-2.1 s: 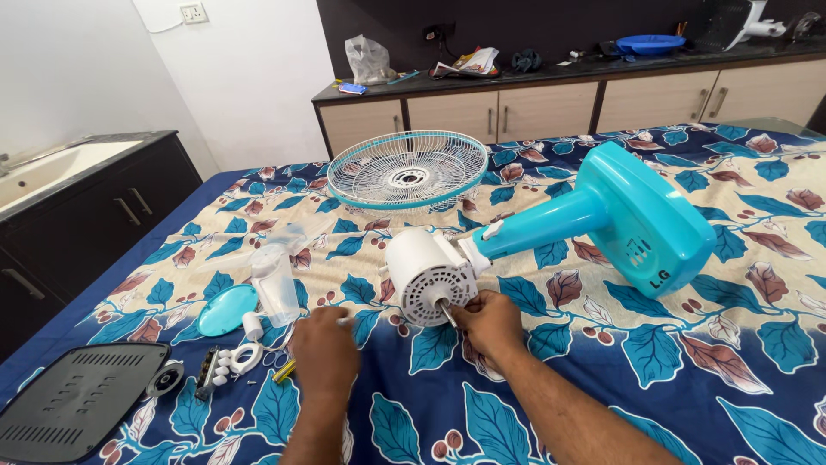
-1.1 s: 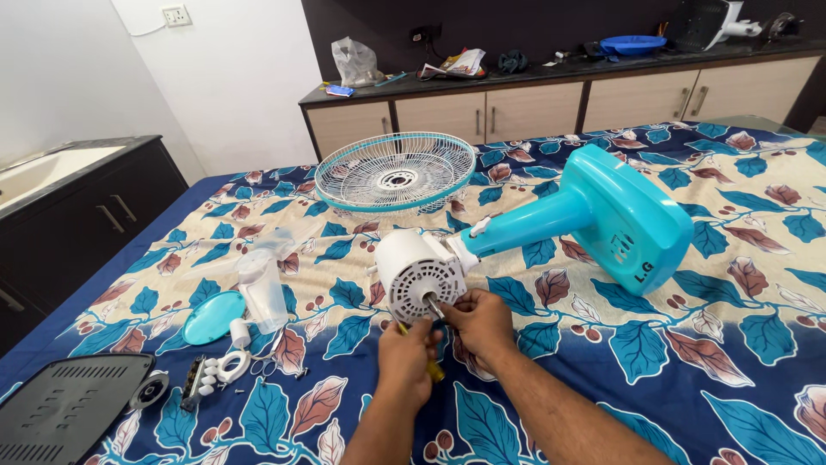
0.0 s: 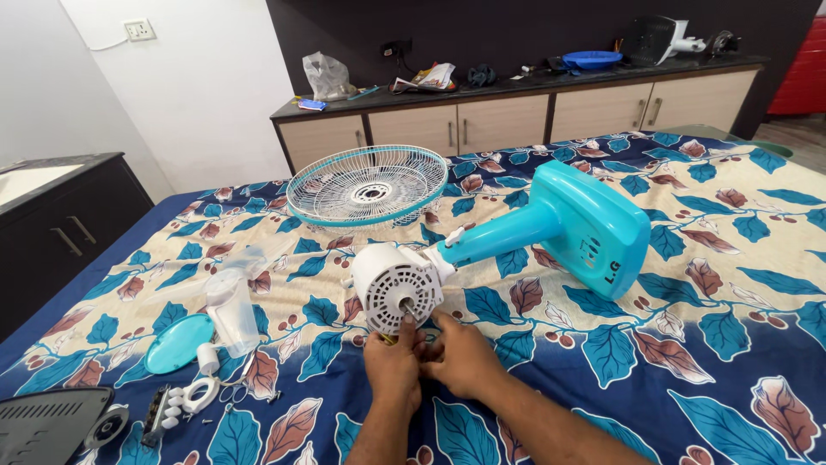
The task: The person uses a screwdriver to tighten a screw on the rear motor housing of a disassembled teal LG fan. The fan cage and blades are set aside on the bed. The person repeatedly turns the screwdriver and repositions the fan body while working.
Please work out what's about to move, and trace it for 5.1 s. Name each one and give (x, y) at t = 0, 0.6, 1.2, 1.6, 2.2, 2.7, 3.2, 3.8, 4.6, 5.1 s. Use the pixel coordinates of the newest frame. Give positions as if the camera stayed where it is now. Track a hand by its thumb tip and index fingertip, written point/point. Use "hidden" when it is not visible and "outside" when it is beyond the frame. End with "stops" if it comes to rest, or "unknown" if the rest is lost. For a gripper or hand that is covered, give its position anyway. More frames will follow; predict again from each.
yellow-handled screwdriver: (390, 340) (439, 345) (439, 345) (440, 345) (441, 344) (438, 341) (438, 341) (434, 337) (428, 337) (420, 330)
right hand: (421, 369)/(432, 310) (450, 378)/(457, 375) (446, 362)/(444, 339) (447, 360)/(445, 341) (448, 357)/(447, 340) (444, 354)/(440, 338) (442, 354)/(444, 335) (430, 338)/(436, 331) (428, 327)/(419, 339) (424, 334)/(418, 346)

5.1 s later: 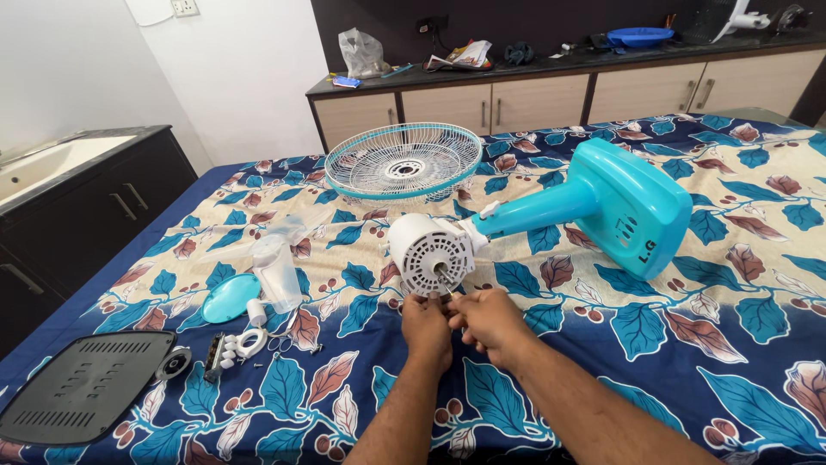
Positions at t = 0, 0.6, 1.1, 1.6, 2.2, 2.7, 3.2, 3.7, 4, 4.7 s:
yellow-handled screwdriver: (453, 296) (462, 307) (463, 310) (461, 292) (461, 291) (463, 305) (457, 290) (463, 290) (464, 302) (461, 295)
right hand: (456, 300)/(450, 311) (466, 294)/(452, 306) (462, 292)/(452, 307) (467, 299)/(467, 294) (463, 299)/(468, 289) (462, 292)/(459, 302) (462, 294)/(466, 310) (467, 299)/(465, 290) (466, 290)/(450, 301) (460, 288)/(463, 313)

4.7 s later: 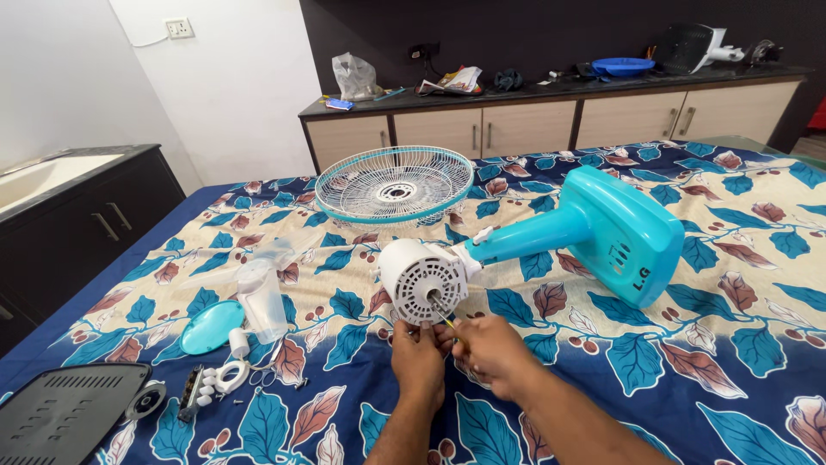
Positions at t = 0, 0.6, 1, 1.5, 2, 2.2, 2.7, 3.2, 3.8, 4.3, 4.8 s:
right hand: (452, 320)/(455, 348) (455, 322)/(464, 337) (455, 331)/(468, 321) (457, 322)/(453, 332) (455, 320)/(461, 331) (462, 314)/(457, 327) (453, 318)/(458, 323) (457, 330)/(462, 324) (456, 335)/(463, 327) (460, 322)/(464, 322) (459, 334)/(463, 331)

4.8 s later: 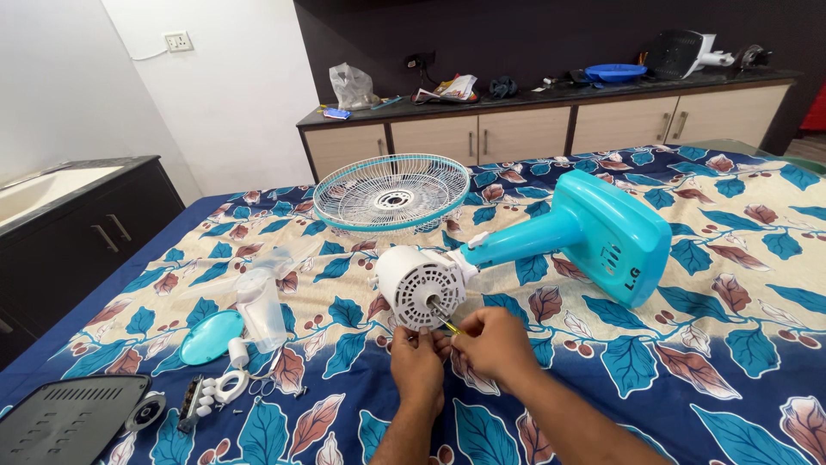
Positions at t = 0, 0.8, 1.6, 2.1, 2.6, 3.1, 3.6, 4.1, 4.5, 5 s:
teal LG fan body with white motor: (532, 236) (531, 236) (533, 239) (531, 239) (529, 242) (548, 238) (551, 244) (553, 246) (552, 245) (550, 252)
yellow-handled screwdriver: (452, 327) (450, 328) (526, 333) (603, 313) (690, 291) (696, 312) (701, 310) (701, 313) (697, 314) (687, 318)
left hand: (424, 327)/(427, 330) (425, 327)/(428, 330) (428, 331)/(427, 331) (425, 338)/(425, 335) (421, 321)/(440, 336) (426, 309)/(446, 323) (431, 308)/(447, 328) (374, 308)/(382, 321) (374, 287)/(364, 275) (383, 275)/(391, 278)
right hand: (456, 339)/(461, 336) (455, 334)/(460, 334) (520, 339)/(527, 332) (542, 316)/(552, 313) (628, 290)/(697, 272) (651, 293)/(693, 298) (654, 294)/(704, 300) (653, 297)/(713, 300) (650, 293)/(694, 300) (646, 289)/(677, 299)

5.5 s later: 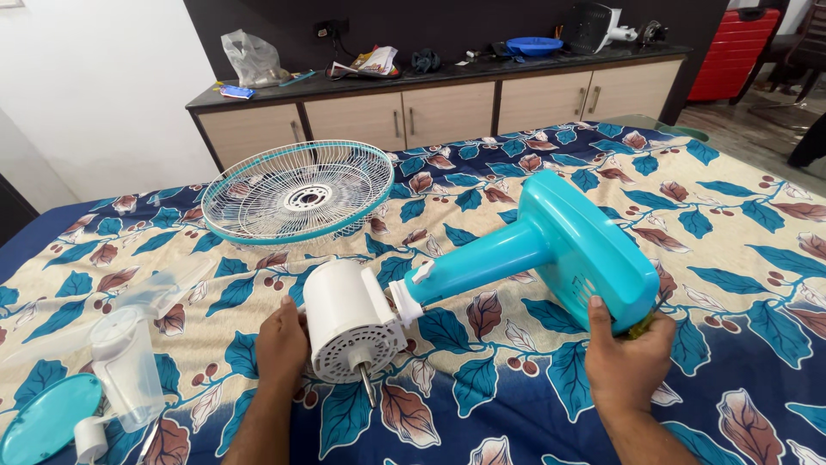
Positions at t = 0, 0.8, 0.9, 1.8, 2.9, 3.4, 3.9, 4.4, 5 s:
teal LG fan body with white motor: (490, 256) (494, 265) stops
yellow-handled screwdriver: (640, 327) (649, 349) (602, 360) (511, 397) (170, 417) (182, 422) stops
left hand: (288, 301)/(308, 325) (274, 330)/(274, 330) (274, 348)/(268, 345) outside/(263, 445) (122, 463)/(131, 431) outside outside (302, 409)/(296, 405) (326, 403)/(316, 399)
right hand: (594, 299)/(633, 311) (595, 336)/(662, 329) (557, 351)/(597, 335) (512, 430)/(514, 390) (401, 442)/(413, 423) (401, 439)/(413, 423) (403, 439)/(415, 423) (403, 439)/(416, 424) (353, 430)/(361, 441)

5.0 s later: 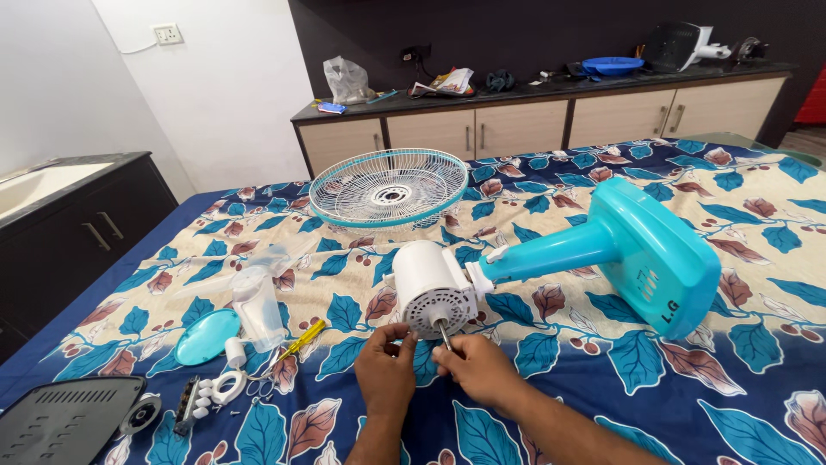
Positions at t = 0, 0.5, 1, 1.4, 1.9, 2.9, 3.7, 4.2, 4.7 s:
left hand: (414, 333)/(405, 330) (418, 335)/(411, 332) (426, 322)/(419, 318) (427, 318)/(421, 317) (431, 318)/(420, 321) (431, 315)/(402, 297) (432, 315)/(406, 304) (431, 320)/(404, 308) (400, 333)/(387, 312)
right hand: (433, 354)/(437, 367) (435, 365)/(434, 327) (441, 371)/(437, 338) (441, 372)/(439, 336) (443, 374)/(438, 337) (427, 371)/(441, 349) (427, 373)/(441, 352) (434, 359)/(443, 356) (439, 359)/(456, 329)

